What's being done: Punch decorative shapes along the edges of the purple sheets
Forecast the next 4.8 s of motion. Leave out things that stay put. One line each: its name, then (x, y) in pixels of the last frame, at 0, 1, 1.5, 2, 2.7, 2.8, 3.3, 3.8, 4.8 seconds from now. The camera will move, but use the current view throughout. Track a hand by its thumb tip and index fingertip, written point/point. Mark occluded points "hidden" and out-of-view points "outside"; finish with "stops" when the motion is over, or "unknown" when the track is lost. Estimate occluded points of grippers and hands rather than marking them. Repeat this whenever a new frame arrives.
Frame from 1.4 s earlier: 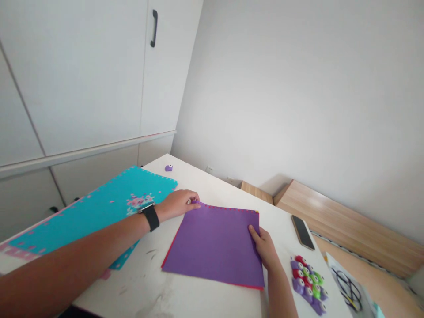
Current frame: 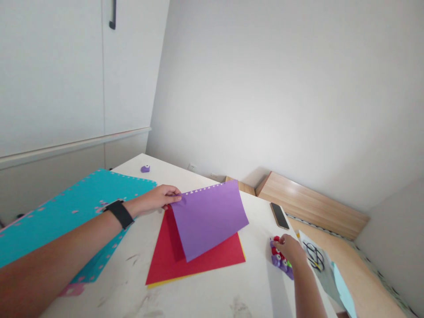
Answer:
purple paper sheet: (209, 217) (207, 218) (207, 219) (210, 188) (183, 184) (184, 184) (168, 179) (193, 187) (244, 191)
green craft punch: hidden hidden (293, 251) (293, 231) (195, 217) (192, 220) (217, 223) (224, 221) (236, 218)
left hand: (184, 199)/(182, 200) (185, 217)/(187, 210) (187, 216)/(189, 208) (190, 200)/(188, 200) (184, 204)/(179, 198) (183, 207)/(179, 200) (179, 212)/(189, 208) (181, 221)/(195, 219) (214, 214)/(213, 207)
right hand: (276, 243)/(280, 246) (294, 241)/(291, 238) (292, 248)/(294, 247) (290, 232)/(293, 230) (201, 215)/(201, 210) (198, 218)/(197, 214) (216, 211)/(212, 213) unknown

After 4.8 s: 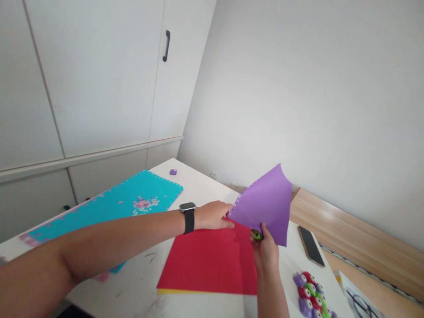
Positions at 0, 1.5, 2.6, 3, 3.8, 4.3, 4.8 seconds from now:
purple paper sheet: (266, 205) hidden (218, 187) (213, 197) (215, 203) (225, 198) (221, 208)
green craft punch: (256, 235) hidden (220, 234) (211, 233) (226, 243) (239, 239) (230, 239)
left hand: (232, 226)/(232, 218) (147, 194)/(143, 195) (206, 213)/(204, 214) (207, 220)/(207, 217) (204, 229)/(199, 228) (204, 227)/(204, 224) (202, 218)/(201, 223)

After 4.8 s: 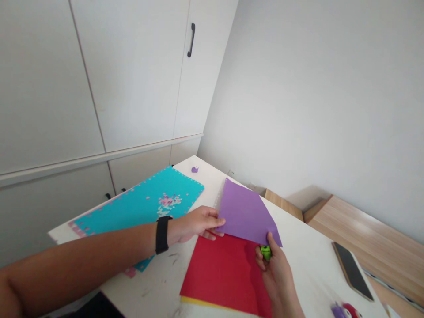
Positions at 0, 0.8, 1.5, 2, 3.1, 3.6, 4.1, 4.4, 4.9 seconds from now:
purple paper sheet: (246, 213) (231, 208) (229, 207) (230, 207) (230, 207) (228, 206) (224, 204) (227, 207) (226, 207)
green craft punch: (257, 250) (240, 247) (234, 241) (231, 241) (233, 239) (233, 238) (233, 238) (231, 240) (230, 240)
left hand: (227, 223)/(224, 227) (230, 228)/(229, 228) (229, 229)/(225, 228) (230, 229)/(225, 227) (230, 232)/(228, 228) (231, 234)/(229, 234) (230, 236)/(228, 235) (228, 239)/(228, 233) (226, 240)/(227, 233)

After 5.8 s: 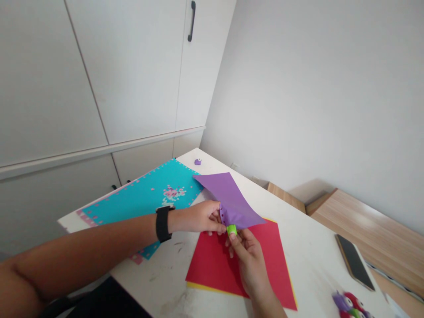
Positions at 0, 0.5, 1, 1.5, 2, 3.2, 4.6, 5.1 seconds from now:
purple paper sheet: (228, 199) (228, 198) (226, 194) (234, 204) (250, 224) (244, 233) (246, 228) (246, 228)
green craft punch: (232, 231) (234, 229) (237, 231) (267, 227) (312, 235) (213, 186) stops
purple craft punch: hidden hidden hidden hidden hidden hidden (318, 277) (296, 260)
bunch of colorful craft punches: (350, 306) (350, 306) (350, 306) (350, 306) (350, 306) (350, 306) (345, 314) (319, 301)
left hand: (230, 233)/(227, 224) (232, 231)/(230, 227) (233, 213)/(229, 217) (233, 226)/(224, 231) (223, 241)/(214, 239) (224, 253)/(217, 252) (226, 236)/(226, 228) (228, 237)/(227, 230)
right hand: (232, 233)/(229, 234) (235, 231)/(232, 234) (244, 229)/(239, 225) (269, 225)/(265, 225) (317, 227)/(303, 225) (262, 178)/(262, 180) (330, 280)/(333, 276) (306, 255)/(310, 256)

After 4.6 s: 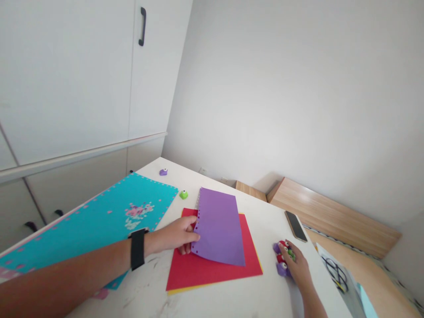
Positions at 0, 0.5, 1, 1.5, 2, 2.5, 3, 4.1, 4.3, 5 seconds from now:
purple craft punch: (276, 247) (260, 240) (259, 238) (219, 256) (211, 253) (210, 254) (211, 254) (210, 256) (210, 256) (214, 253)
bunch of colorful craft punches: (285, 259) (266, 253) (258, 250) stops
left hand: (201, 238)/(201, 231) (203, 239)/(202, 234) (205, 237)/(202, 229) (207, 240)/(206, 230) (209, 237)/(208, 228) (210, 238)/(208, 228) (210, 241)/(211, 226) (209, 241)/(212, 227) (210, 242)/(213, 228) (210, 247)/(212, 231)
right hand: (283, 246)/(285, 243) (266, 233)/(269, 234) (259, 237)/(261, 236) (217, 258)/(225, 253) (205, 255)/(212, 257) (205, 255)/(212, 256) (205, 254)/(213, 254) (204, 255)/(212, 259) (205, 255)/(211, 260) (209, 253)/(216, 255)

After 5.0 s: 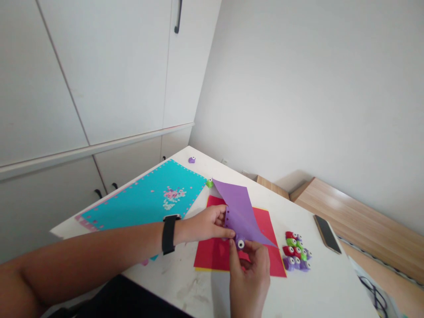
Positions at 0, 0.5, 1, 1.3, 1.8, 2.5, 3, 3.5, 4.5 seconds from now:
purple paper sheet: (240, 213) (239, 211) (235, 207) (237, 208) (237, 209) (237, 208) (238, 207) (238, 207) (240, 229)
purple craft punch: (240, 243) (239, 240) (238, 237) (237, 238) (238, 238) (239, 235) (240, 236) (237, 235) (236, 194)
left hand: (237, 237)/(238, 221) (237, 236)/(237, 232) (238, 236)/(239, 232) (236, 235)/(237, 233) (236, 235)/(237, 235) (237, 232)/(236, 235) (238, 235)/(235, 237) (236, 226)/(235, 227) (234, 244)/(223, 240)
right hand: (236, 242)/(242, 245) (234, 243)/(242, 241) (239, 242)/(241, 236) (241, 241)/(242, 238) (239, 242)/(237, 240) (241, 238)/(240, 235) (242, 239)/(238, 239) (242, 241)/(242, 235) (231, 193)/(230, 189)

